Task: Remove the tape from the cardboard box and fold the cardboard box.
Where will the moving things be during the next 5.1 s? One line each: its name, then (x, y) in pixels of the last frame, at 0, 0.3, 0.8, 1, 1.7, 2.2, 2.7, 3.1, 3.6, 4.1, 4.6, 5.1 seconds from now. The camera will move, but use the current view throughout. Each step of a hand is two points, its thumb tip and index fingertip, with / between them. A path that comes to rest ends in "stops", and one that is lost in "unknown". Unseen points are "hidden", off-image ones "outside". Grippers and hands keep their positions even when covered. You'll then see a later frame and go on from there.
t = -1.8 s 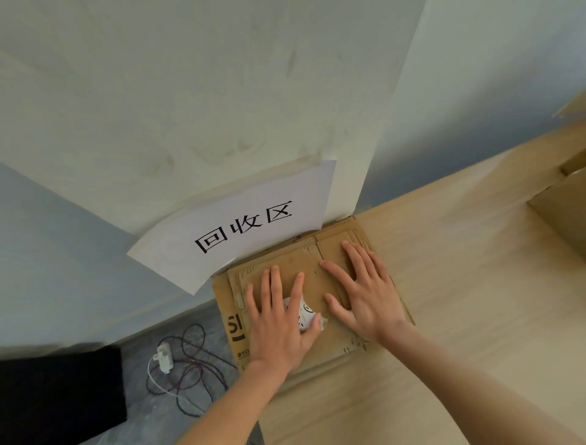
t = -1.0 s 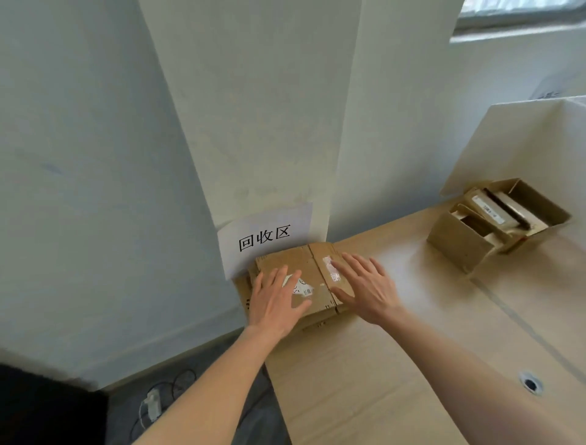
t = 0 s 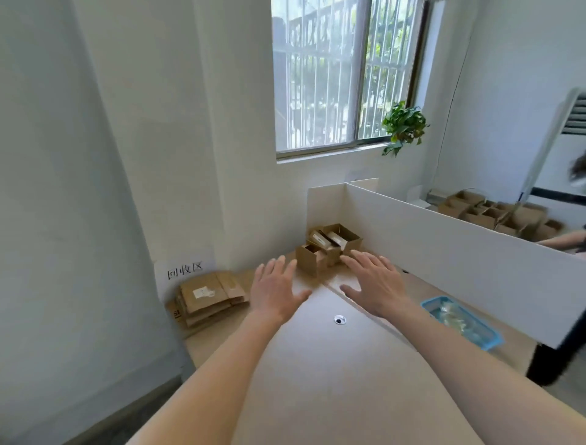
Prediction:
cardboard box with red print: (342, 240) (342, 240) (342, 240) (342, 240) (342, 240) (342, 240) (350, 239) (370, 235) (408, 264) (425, 343) (426, 351) (426, 353)
left hand: (311, 285)/(293, 255) (386, 297)/(363, 263) (418, 264)/(396, 242) (413, 247)/(392, 230) (367, 250)/(352, 243) (351, 258)/(336, 256) (356, 252)/(343, 248) (377, 246)/(356, 236) (412, 264)/(385, 250) (416, 331)/(394, 320) (443, 356)/(408, 333) (444, 356)/(407, 334)
right hand: (340, 283)/(342, 253) (432, 303)/(428, 270) (458, 265)/(455, 242) (446, 248)/(443, 228) (385, 245)/(384, 237) (355, 254)/(357, 244) (360, 252)/(357, 244) (379, 245)/(377, 231) (412, 256)/(412, 243) (425, 325)/(431, 328) (442, 347)/(433, 342) (442, 349)/(442, 348)

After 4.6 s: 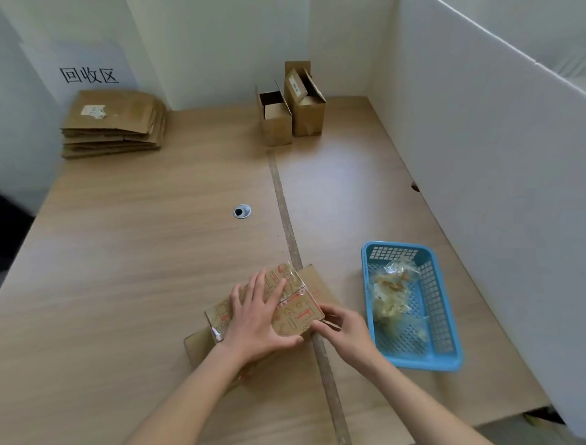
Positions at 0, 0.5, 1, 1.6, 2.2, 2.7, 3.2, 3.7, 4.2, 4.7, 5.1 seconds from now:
left hand: (302, 337)/(282, 275) (305, 338)/(282, 276) (304, 337)/(282, 278) (305, 337)/(282, 277) (304, 337)/(282, 278) (303, 340)/(283, 279) (297, 352)/(287, 286) (298, 352)/(286, 287) (298, 351)/(287, 286) (298, 352)/(287, 286) (297, 359)/(291, 292)
right hand: (313, 325)/(311, 307) (321, 325)/(322, 324) (321, 326)/(322, 324) (323, 323)/(324, 319) (331, 320)/(338, 325) (327, 323)/(323, 293) (311, 321)/(314, 319) (316, 320)/(319, 327) (321, 323)/(325, 330) (321, 336)/(322, 336) (350, 326)/(347, 327)

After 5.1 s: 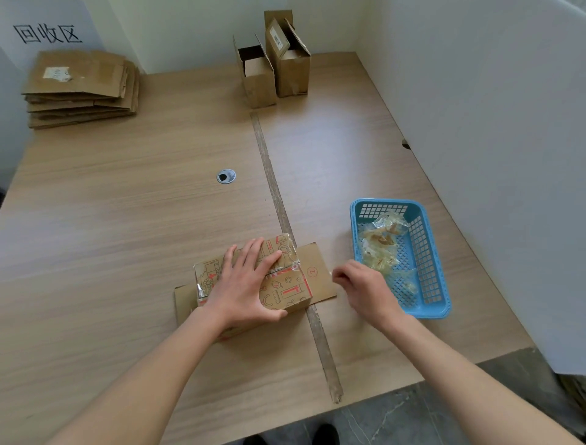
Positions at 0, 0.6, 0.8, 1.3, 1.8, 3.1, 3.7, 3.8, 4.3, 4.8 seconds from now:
cardboard box with red print: (253, 283) (253, 281) (253, 282) (254, 280) (253, 280) (257, 265) (251, 272) (252, 271) (256, 268) (258, 267)
left hand: (286, 315)/(279, 251) (288, 313)/(279, 250) (287, 314)/(279, 250) (286, 316)/(280, 251) (285, 315)/(278, 252) (275, 303)/(286, 242) (281, 277)/(272, 250) stops
right hand: (339, 281)/(336, 282) (304, 273)/(304, 264) (305, 274)/(302, 270) (307, 269)/(309, 270) (306, 260)/(307, 260) (302, 264)/(308, 269) (298, 289)/(301, 288) (312, 280)/(314, 280) (306, 270)/(303, 259) (313, 265)/(309, 265)

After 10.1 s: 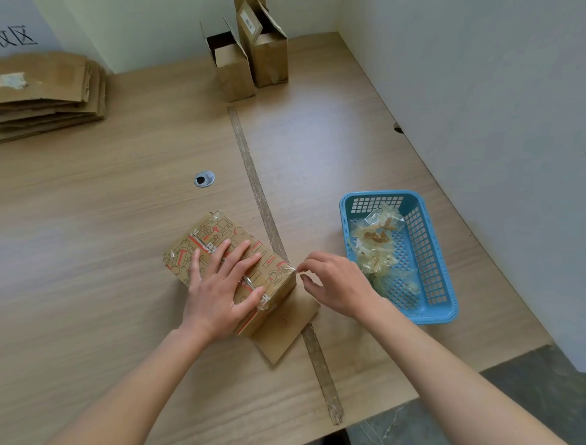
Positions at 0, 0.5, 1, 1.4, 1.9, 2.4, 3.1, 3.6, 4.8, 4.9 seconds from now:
cardboard box with red print: (236, 276) (236, 276) (237, 275) (238, 273) (238, 274) (238, 274) (237, 271) (235, 274) (235, 287) (236, 289)
left hand: (260, 286)/(257, 254) (260, 286)/(257, 254) (262, 284)/(260, 252) (264, 281)/(261, 251) (264, 282)/(260, 250) (264, 282)/(260, 250) (266, 277)/(262, 245) (267, 277)/(260, 247) (276, 323)/(261, 252) (278, 323)/(260, 253)
right hand: (302, 275)/(298, 270) (303, 270)/(298, 271) (315, 262)/(302, 265) (309, 265)/(309, 258) (292, 259)/(294, 265) (297, 256)/(299, 262) (290, 262)/(291, 265) (291, 271)/(292, 266) (290, 302)/(289, 291) (291, 295)/(300, 271)

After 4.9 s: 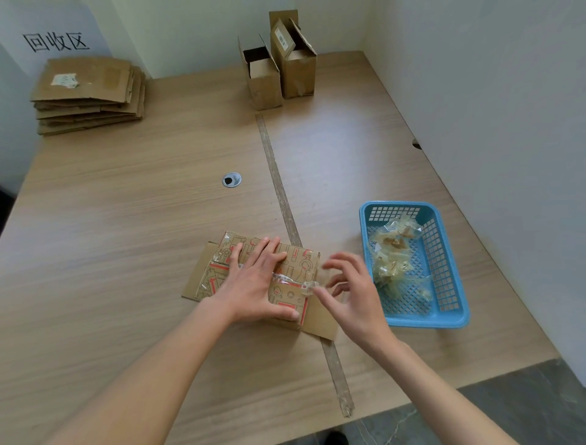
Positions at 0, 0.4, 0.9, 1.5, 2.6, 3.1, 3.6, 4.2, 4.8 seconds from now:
cardboard box with red print: (261, 281) (260, 283) (259, 285) (260, 286) (269, 284) (279, 298) (273, 296) (264, 294) (237, 292)
left hand: (300, 314)/(284, 250) (302, 314)/(282, 251) (303, 314)/(283, 252) (303, 312)/(282, 250) (274, 302)/(258, 255) (268, 334)/(268, 258) (266, 322)/(270, 248) (273, 331)/(266, 250) (225, 330)/(244, 251)
right hand: (313, 289)/(323, 268) (309, 291)/(315, 283) (308, 293)/(307, 295) (287, 283)/(289, 280) (285, 339)/(289, 318) (299, 256)/(315, 249) (277, 296)/(285, 254) (331, 247)/(336, 247) (449, 184)/(449, 188)

